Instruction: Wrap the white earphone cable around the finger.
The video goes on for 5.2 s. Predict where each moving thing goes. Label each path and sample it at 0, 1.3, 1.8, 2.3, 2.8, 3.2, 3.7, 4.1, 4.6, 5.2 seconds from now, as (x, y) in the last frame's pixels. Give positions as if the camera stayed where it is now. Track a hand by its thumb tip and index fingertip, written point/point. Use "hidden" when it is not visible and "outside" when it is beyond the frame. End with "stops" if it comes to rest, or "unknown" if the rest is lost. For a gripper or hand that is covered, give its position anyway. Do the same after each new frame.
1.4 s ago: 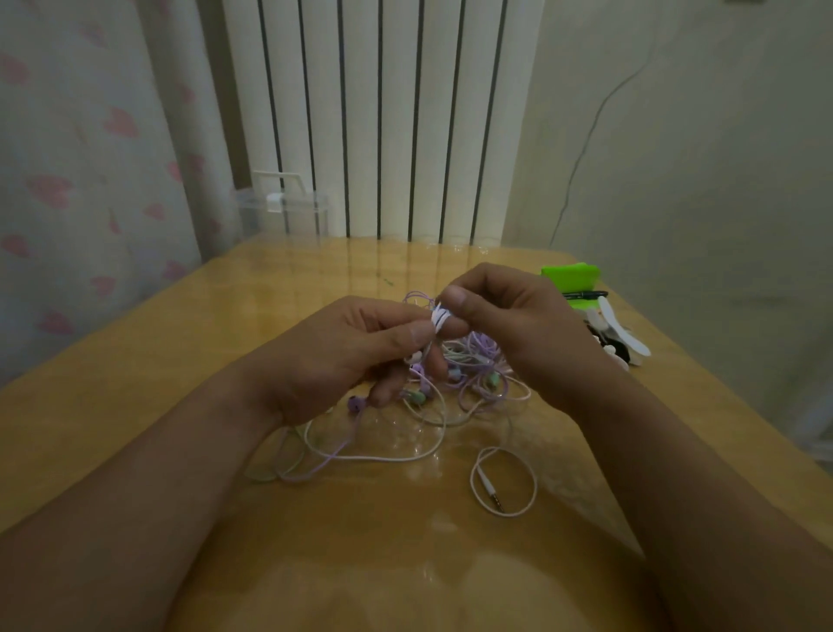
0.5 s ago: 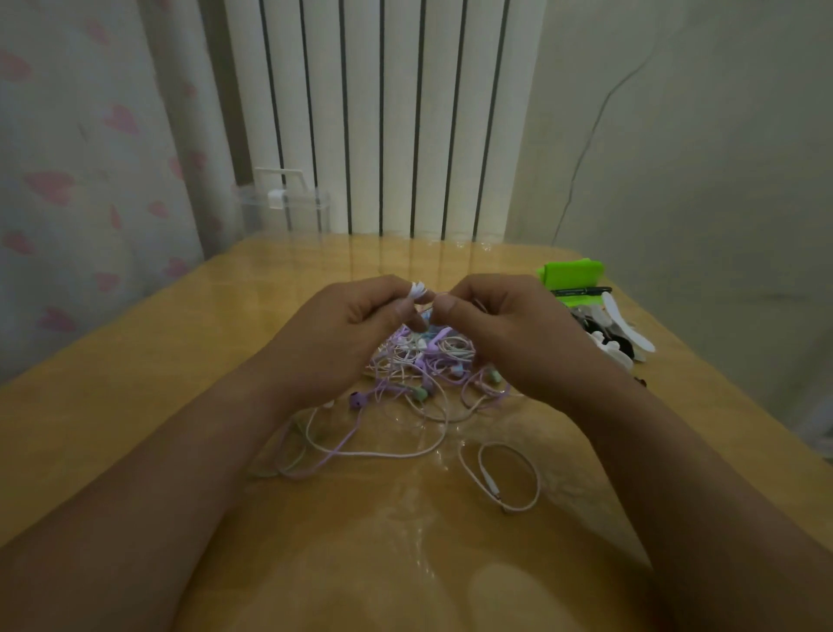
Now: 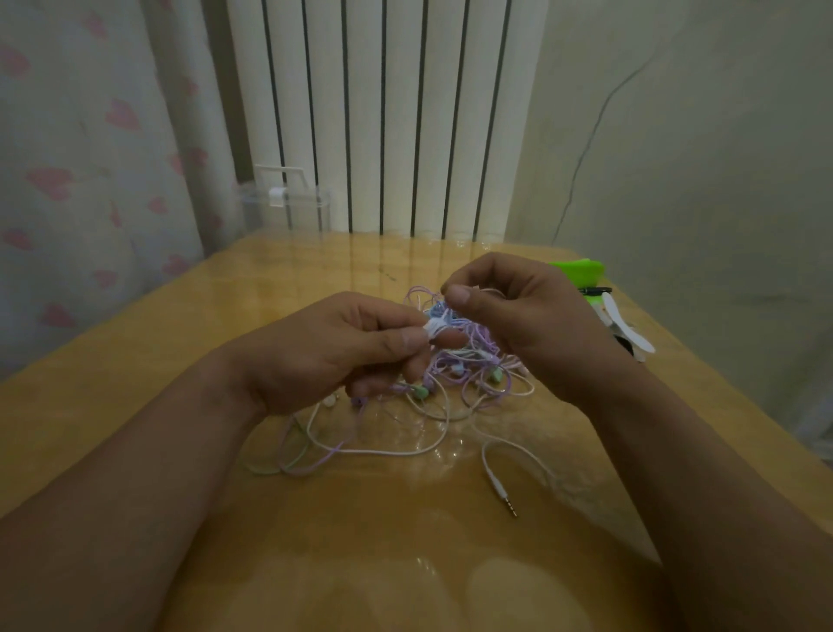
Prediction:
white earphone cable: (433, 330) (402, 264) (428, 313) (383, 249) (430, 307) (426, 281) (408, 275) (429, 306) (421, 314) (449, 303)
left hand: (422, 333)/(433, 358) (395, 275)/(423, 262) (424, 322)/(427, 350) (380, 260)/(406, 246) (425, 319)/(440, 342) (418, 290)/(456, 298) (405, 288)/(422, 285) (424, 316)/(428, 342) (417, 316)/(414, 346) (429, 285)/(445, 314)
right hand: (454, 291)/(451, 299) (421, 322)/(401, 335) (459, 290)/(448, 305) (424, 312)/(400, 325) (449, 298)/(452, 311) (447, 294)/(431, 315) (418, 325)/(419, 321) (437, 314)/(441, 316) (442, 306)/(442, 316) (600, 239)/(583, 251)

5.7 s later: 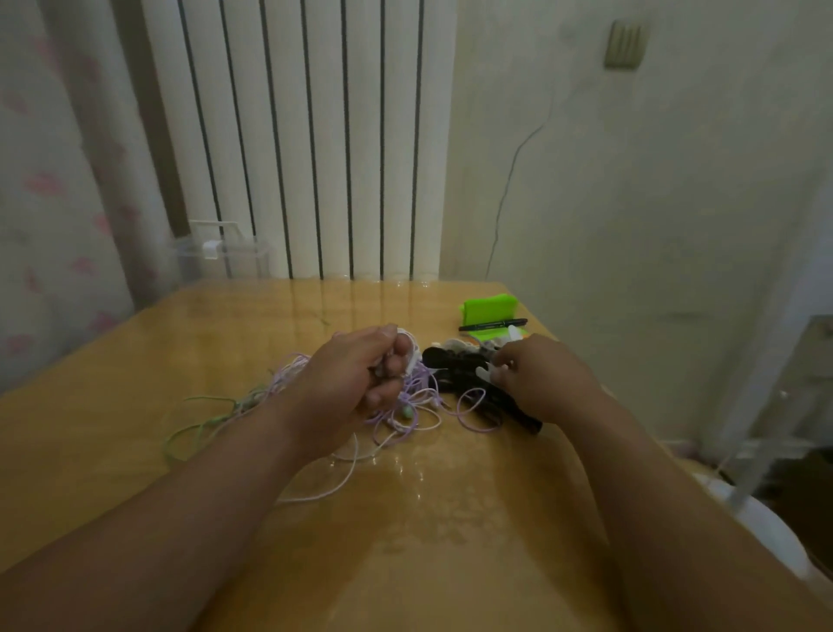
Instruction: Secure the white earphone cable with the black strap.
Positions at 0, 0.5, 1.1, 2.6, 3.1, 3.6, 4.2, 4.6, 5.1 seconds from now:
white earphone cable: (409, 349) (390, 356) (336, 327) (383, 332) (352, 322) (364, 354) (364, 363) (370, 370) (365, 348)
white cable strap: (491, 373) (499, 376) (358, 349) (380, 305) (385, 321) (387, 333) (386, 340) stops
left hand: (392, 331)/(406, 356) (372, 336)/(384, 360) (327, 306)/(339, 337) (381, 330)/(383, 360) (371, 310)/(369, 353) (372, 335)/(388, 348) (371, 340)/(375, 361) (373, 341)/(398, 359) (369, 337)/(383, 348)
right hand: (485, 365)/(496, 370) (497, 375)/(505, 361) (358, 337)/(357, 367) (400, 306)/(375, 321) (413, 332)/(395, 324) (385, 335)/(390, 341) (385, 341)/(385, 347) (377, 347)/(383, 354) (375, 346)/(378, 350)

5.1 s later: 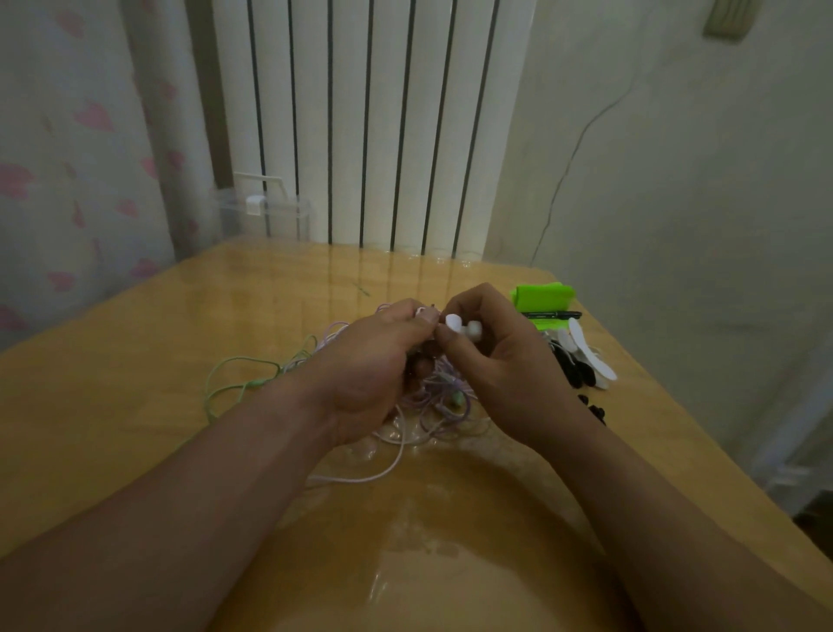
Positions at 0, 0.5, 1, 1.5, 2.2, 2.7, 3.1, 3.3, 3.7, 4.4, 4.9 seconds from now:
white earphone cable: (427, 326) (421, 346) (427, 349) (431, 355) (436, 361) (438, 355) (427, 356) (420, 345) (419, 352) (421, 336) (426, 361)
white cable strap: (459, 326) (461, 327) (459, 328) (461, 328) (458, 344) (455, 347) (457, 338) (436, 322) (431, 332) (431, 327) (436, 333)
left hand: (433, 314)/(446, 329) (435, 316)/(457, 334) (436, 326)/(457, 340) (437, 326)/(463, 341) (444, 329)/(456, 349) (443, 325)/(456, 346) (435, 323)/(449, 341) (416, 311)/(430, 328) (420, 322)/(430, 337) (439, 326)/(443, 343) (440, 331)/(446, 363)
right hand: (441, 325)/(443, 330) (441, 324)/(447, 331) (444, 335)/(443, 339) (444, 336)/(446, 344) (450, 344)/(460, 348) (460, 338)/(469, 347) (436, 339)/(441, 343) (444, 329)/(421, 330) (443, 337)/(428, 344) (438, 337)/(446, 325) (431, 337)/(443, 327)

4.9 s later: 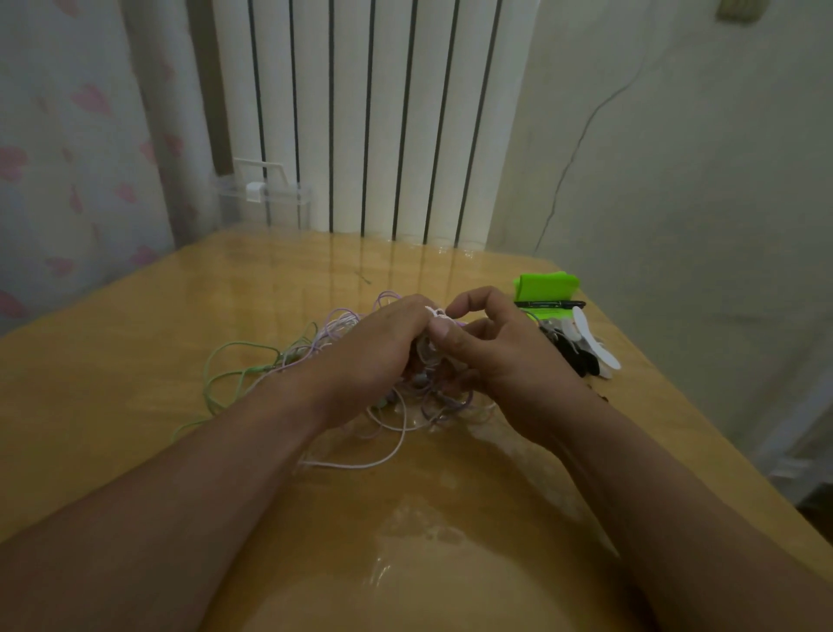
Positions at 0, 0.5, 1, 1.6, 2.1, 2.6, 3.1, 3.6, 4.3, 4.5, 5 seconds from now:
white earphone cable: (428, 347) (432, 353) (434, 359) (429, 353) (431, 359) (438, 344) (440, 345) (422, 328) (423, 306) (443, 328) (443, 341)
white cable strap: (439, 318) (445, 346) (448, 353) (446, 348) (444, 356) (427, 352) (429, 347) (421, 341) (422, 298) (439, 319) (443, 334)
left hand: (442, 317)/(449, 349) (427, 309)/(443, 320) (439, 319)/(448, 342) (435, 310)/(455, 345) (440, 301)/(455, 333) (435, 300)/(453, 314) (432, 299)/(462, 317) (434, 306)/(442, 299) (436, 299)/(439, 295) (444, 314)/(457, 295) (461, 358)/(476, 300)
right hand: (434, 322)/(446, 313) (445, 311)/(434, 304) (447, 326)/(445, 327) (451, 326)/(453, 333) (452, 327)/(460, 338) (459, 312)/(461, 327) (456, 328)/(445, 323) (472, 308)/(457, 304) (456, 319)/(448, 313) (463, 314)/(460, 306) (459, 318)/(459, 311)

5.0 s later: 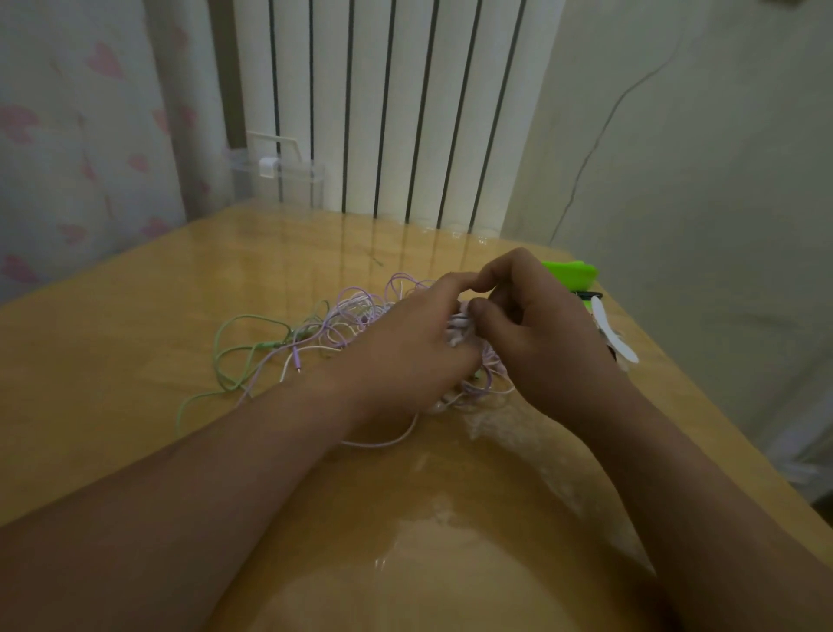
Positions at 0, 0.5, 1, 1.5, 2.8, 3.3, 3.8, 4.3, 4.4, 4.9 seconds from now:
white earphone cable: (459, 324) (476, 350) (440, 291) (435, 290) (454, 340) (438, 302) (368, 276) (250, 314) (249, 311) (239, 309)
white cable strap: (459, 317) (482, 342) (452, 278) (450, 279) (462, 324) (443, 289) (358, 262) (246, 304) (245, 300) (234, 298)
left hand: (477, 342)/(496, 284) (467, 327)/(479, 318) (436, 282)/(456, 284) (424, 279)/(446, 278) (455, 327)/(466, 333) (426, 279)/(449, 293) (358, 249)/(365, 262) (250, 273)/(245, 288) (244, 272)/(241, 289) (252, 281)/(272, 267)
right hand: (477, 301)/(478, 294) (465, 308)/(476, 319) (458, 307)/(431, 312) (468, 318)/(465, 317) (469, 311)/(462, 307) (475, 292)/(462, 275) (380, 254)/(365, 261) (359, 265)/(350, 271) (361, 269)/(353, 274) (376, 261)/(370, 272)

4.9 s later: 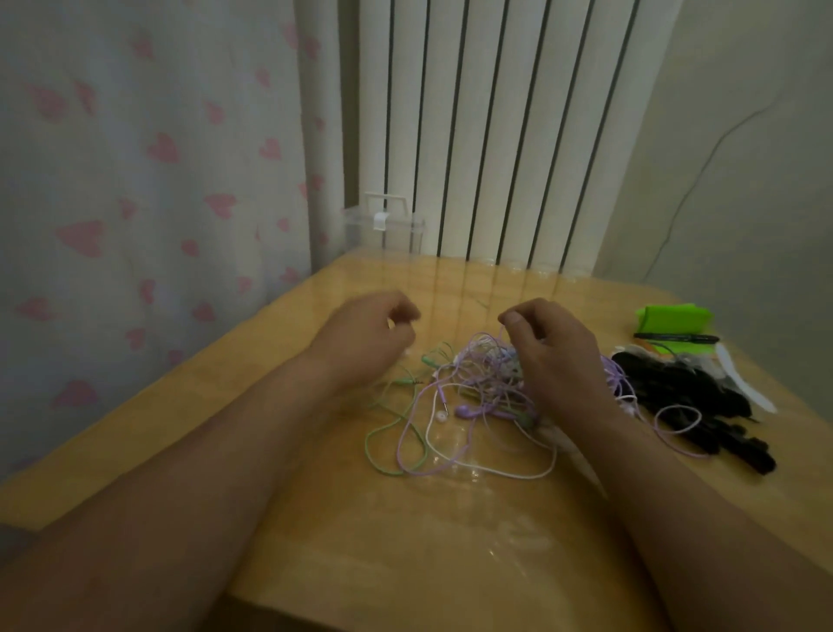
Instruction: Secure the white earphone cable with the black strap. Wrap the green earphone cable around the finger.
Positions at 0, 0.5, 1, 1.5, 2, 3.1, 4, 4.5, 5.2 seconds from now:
green earphone cable: (393, 420) (394, 395) (433, 282) (417, 311) (391, 242) (394, 312) (434, 366) (454, 385) (459, 379)
tangle of purple and pastel earphones: (495, 383) (495, 383) (495, 383) (542, 397) (517, 402) (505, 395) (499, 388) (492, 386) (488, 390)
left hand: (405, 329)/(418, 316) (377, 321)/(377, 337) (431, 224)/(458, 228) (462, 307)/(436, 337) (401, 192)/(415, 206) (450, 320)/(398, 326) (445, 339)/(415, 351) (458, 362)/(426, 379) (469, 337)/(454, 369)
right hand: (513, 313)/(505, 321) (501, 308)/(492, 315) (422, 357)/(415, 359) (474, 317)/(468, 325) (498, 351)/(484, 333) (512, 387)/(506, 374) (517, 387)/(523, 372) (504, 399)/(515, 384) (488, 396)/(500, 385)

